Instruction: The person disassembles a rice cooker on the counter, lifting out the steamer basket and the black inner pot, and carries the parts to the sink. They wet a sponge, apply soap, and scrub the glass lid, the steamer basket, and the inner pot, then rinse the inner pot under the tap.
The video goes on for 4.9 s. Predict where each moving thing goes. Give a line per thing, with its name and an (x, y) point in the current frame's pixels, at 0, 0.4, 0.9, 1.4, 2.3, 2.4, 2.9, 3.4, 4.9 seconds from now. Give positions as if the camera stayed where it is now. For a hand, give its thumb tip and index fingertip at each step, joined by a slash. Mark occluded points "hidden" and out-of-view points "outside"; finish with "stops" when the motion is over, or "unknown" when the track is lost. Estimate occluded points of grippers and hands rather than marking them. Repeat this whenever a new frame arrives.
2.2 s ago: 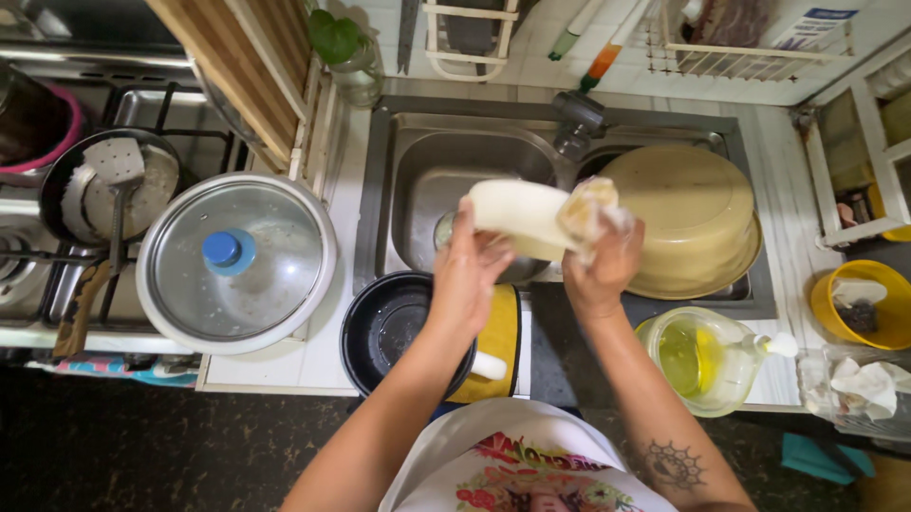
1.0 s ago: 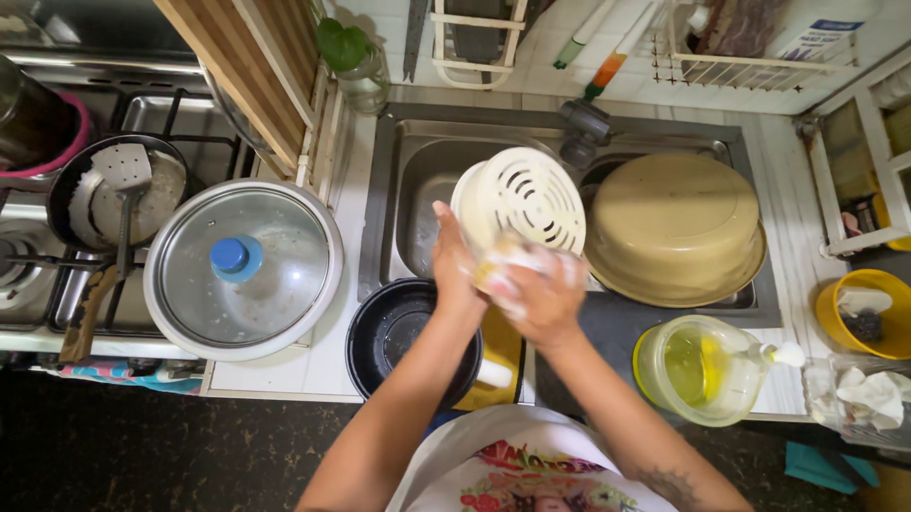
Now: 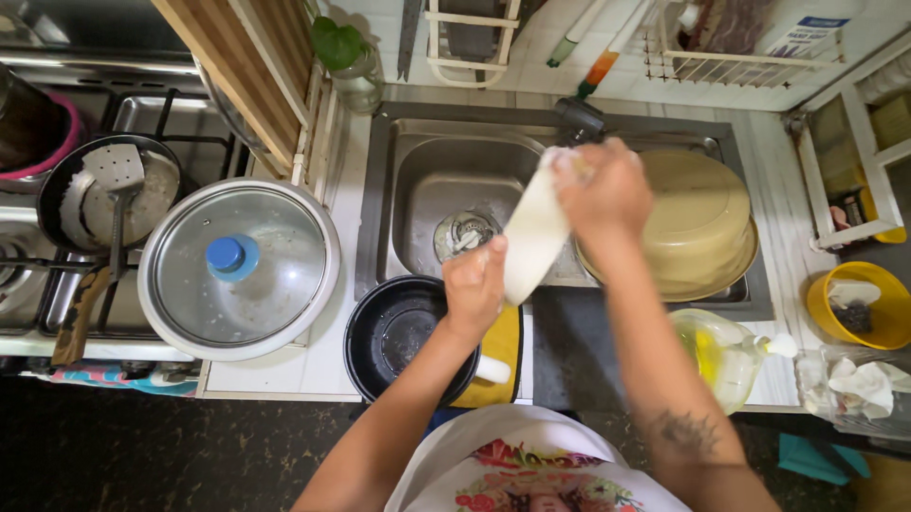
cream plastic steamer basket: (535, 232) (512, 218) (522, 263) (528, 249) (544, 248) (558, 239) (452, 206) (448, 213) (456, 206)
soapy yellow sponge: (572, 165) (532, 276) (538, 184) (605, 219) (546, 216) (515, 249) (554, 265) (551, 303) (694, 355)
white cooker pot with black interior and handle: (407, 338) (407, 338) (407, 338) (407, 338) (407, 338) (407, 338) (407, 338) (407, 338) (502, 322)
left hand: (498, 238)/(497, 266) (433, 220)/(468, 205) (480, 216)/(505, 230) (450, 204)/(478, 209) (500, 235)/(501, 198) (500, 222)/(503, 193) (435, 194)/(416, 185) (442, 223)/(427, 218) (546, 389)/(560, 416)
right hand: (556, 159)/(578, 155) (515, 284)/(535, 270) (523, 210)/(544, 187) (618, 213)/(580, 217) (551, 252)/(543, 215) (519, 257)/(513, 227) (555, 280)/(555, 246) (550, 306)/(559, 282) (698, 373)/(706, 355)

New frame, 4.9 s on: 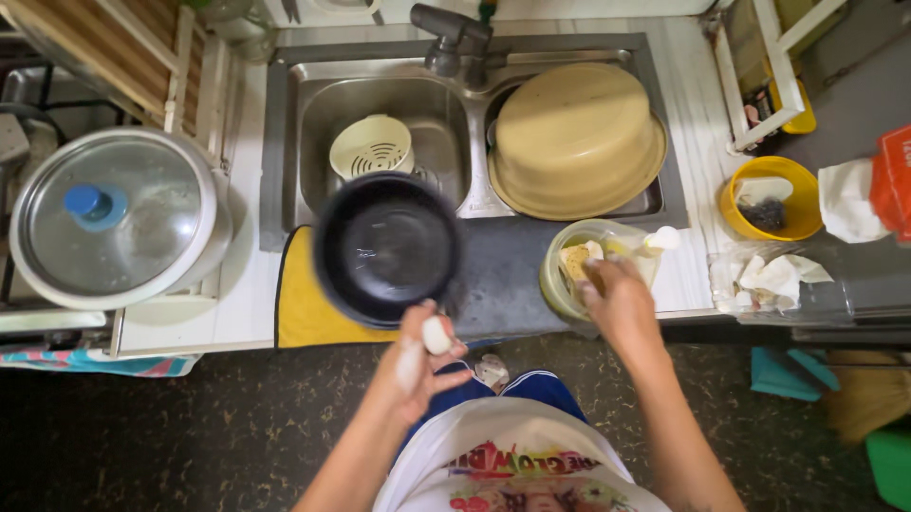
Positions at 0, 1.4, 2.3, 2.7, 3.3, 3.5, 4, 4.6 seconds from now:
soapy yellow sponge: (579, 262) (574, 253) (357, 232) (378, 220) (380, 267) (376, 261) (367, 245) (356, 225)
white cooker pot with black interior and handle: (387, 250) (448, 230) (381, 228) stops
left hand: (426, 307)/(443, 332) (434, 295)/(427, 329) (362, 285)/(365, 303) (358, 284)/(358, 299) (358, 280)/(356, 295) (362, 279)/(358, 294) (357, 275)/(356, 296) (355, 275)/(354, 298)
right hand: (583, 278)/(591, 261) (565, 268)/(601, 227) (373, 246)/(360, 223) (386, 233)/(383, 216) (390, 274)/(376, 265) (414, 227)/(415, 225) (415, 222)/(414, 213) (366, 240)/(357, 232)

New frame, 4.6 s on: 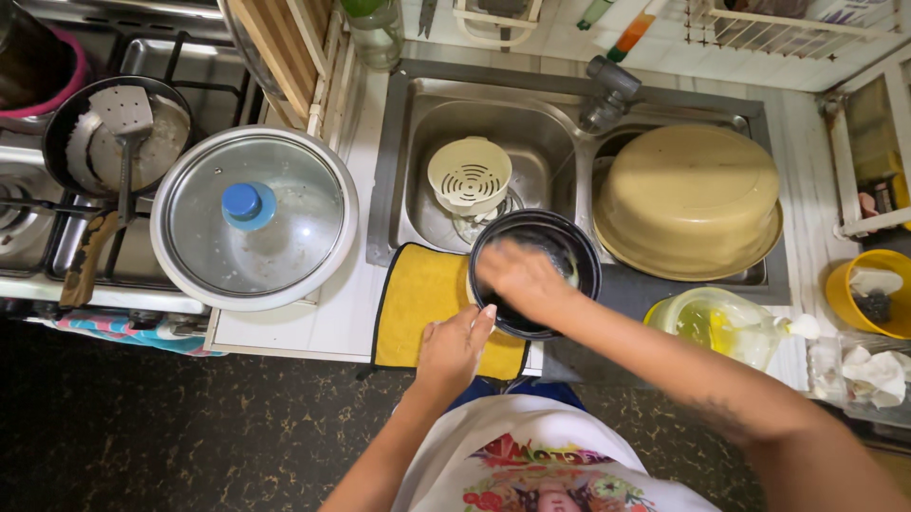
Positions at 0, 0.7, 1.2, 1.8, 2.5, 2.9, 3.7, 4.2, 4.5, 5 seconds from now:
soapy yellow sponge: (492, 262) (496, 283) (499, 297) (546, 247) (494, 304) (498, 302) (498, 255) (493, 261) (513, 249) (551, 226)
left hand: (493, 315)/(480, 336) (489, 312)/(481, 328) (486, 310)/(481, 325) (486, 309)/(481, 326) (484, 308)/(480, 322) (484, 308)/(480, 320) (483, 308)/(480, 328) (482, 307)/(482, 322) (485, 307)/(482, 327) (472, 271)/(486, 302)
right hand: (501, 278)/(493, 269) (541, 307)/(538, 301) (510, 315)/(496, 292) (549, 277)/(550, 264) (515, 301)/(503, 293) (521, 308)/(507, 300) (504, 269)/(502, 244) (501, 276)/(495, 266) (537, 276)/(538, 275) (564, 236)/(556, 206)

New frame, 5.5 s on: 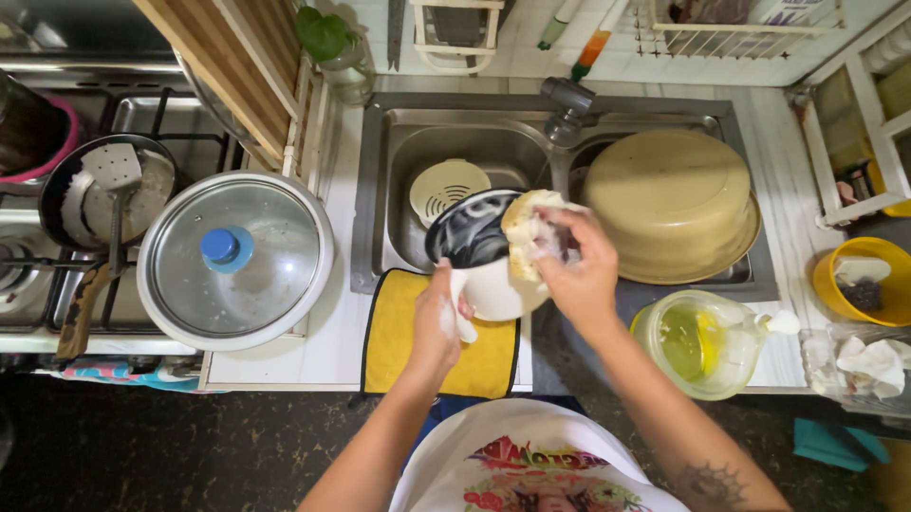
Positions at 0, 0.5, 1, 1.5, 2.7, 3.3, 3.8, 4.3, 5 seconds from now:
soapy yellow sponge: (530, 232) (568, 204) (567, 246) (572, 241) (545, 225) (504, 233) (501, 256) (581, 309) (590, 321)
white cooker pot with black interior and handle: (488, 256) (520, 286) (524, 292) (514, 299) (487, 284) (486, 283) (491, 274) (485, 285) (517, 202)
left hand: (443, 264)/(464, 293) (499, 325)/(473, 320) (536, 355)/(506, 340) (498, 352)/(469, 343) (477, 315)/(452, 320) (447, 302)/(437, 309) (443, 294)/(439, 305) (444, 317)/(440, 345) (481, 223)/(480, 241)
right hand: (549, 244)/(554, 212) (578, 211)/(579, 179) (569, 254)/(577, 231) (585, 238)/(580, 235) (536, 245)/(556, 222) (506, 268)/(491, 249) (525, 240)/(506, 235) (580, 325)/(590, 295) (599, 130)/(606, 99)

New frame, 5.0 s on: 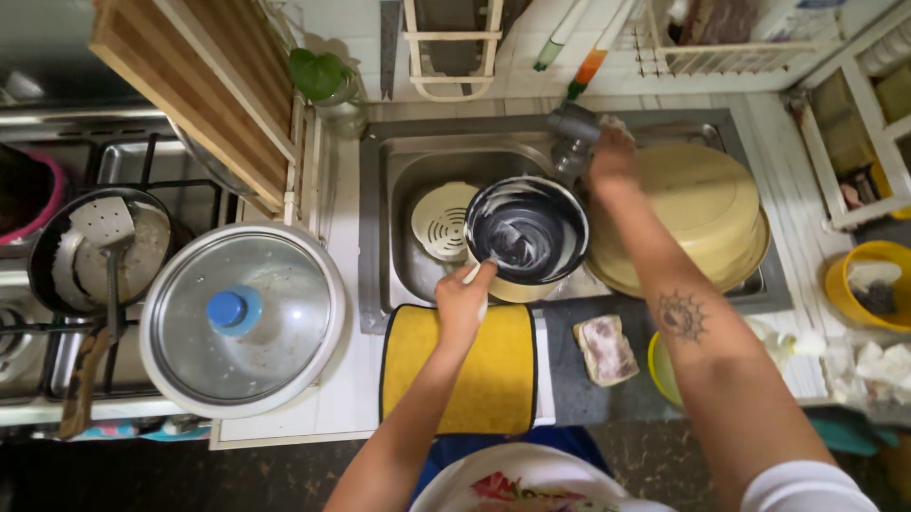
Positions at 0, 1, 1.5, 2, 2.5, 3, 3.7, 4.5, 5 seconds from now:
white cooker pot with black interior and handle: (525, 235) (536, 236) (534, 242) (548, 251) (542, 256) (541, 253) (502, 239) (472, 237) (486, 253)
left hand: (491, 259)/(489, 275) (504, 251)/(493, 268) (488, 228)/(487, 259) (490, 227)/(498, 245) (482, 232)/(489, 248) (479, 232)/(482, 250) (469, 202)/(462, 224) (443, 218)/(441, 224) (438, 225)/(442, 241)
right hand: (597, 146)/(603, 115) (539, 190)/(532, 192) (527, 227)/(530, 232) (504, 202)/(509, 193) (510, 221)/(490, 193) (521, 236)/(490, 205) (517, 241)/(508, 225) (501, 259)/(507, 263) (483, 281)/(465, 272)

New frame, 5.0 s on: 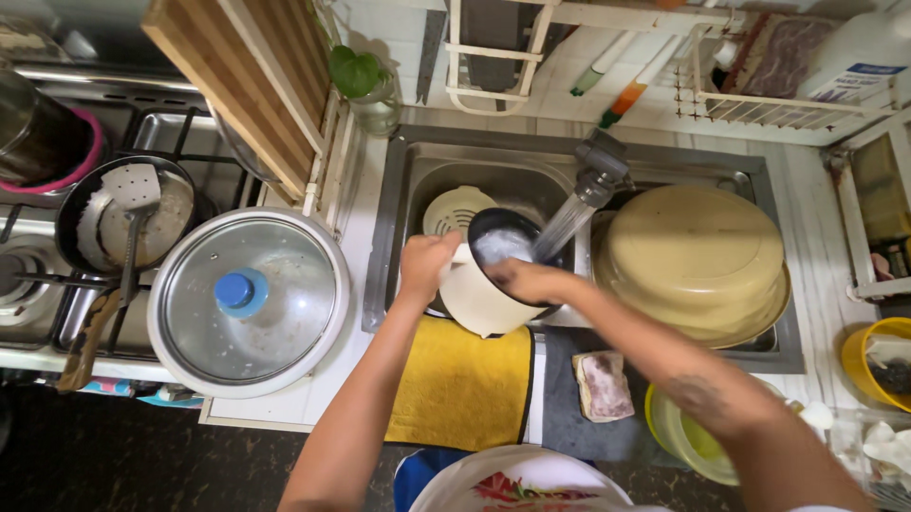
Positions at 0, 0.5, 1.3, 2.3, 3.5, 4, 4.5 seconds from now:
white cooker pot with black interior and handle: (497, 272) (545, 284) (591, 294) (601, 294) (547, 272) (510, 244) (510, 239)
left hand: (453, 238)/(455, 254) (482, 232)/(483, 246) (587, 228)/(567, 225) (571, 225)/(564, 237) (532, 193)/(515, 217) (494, 214)/(477, 225) (506, 219)/(487, 225)
right hand: (490, 300)/(474, 287) (561, 278)/(566, 286) (639, 252)/(630, 276) (659, 250)/(644, 266) (568, 277)/(575, 271) (531, 286)/(524, 288) (512, 251)/(522, 248)

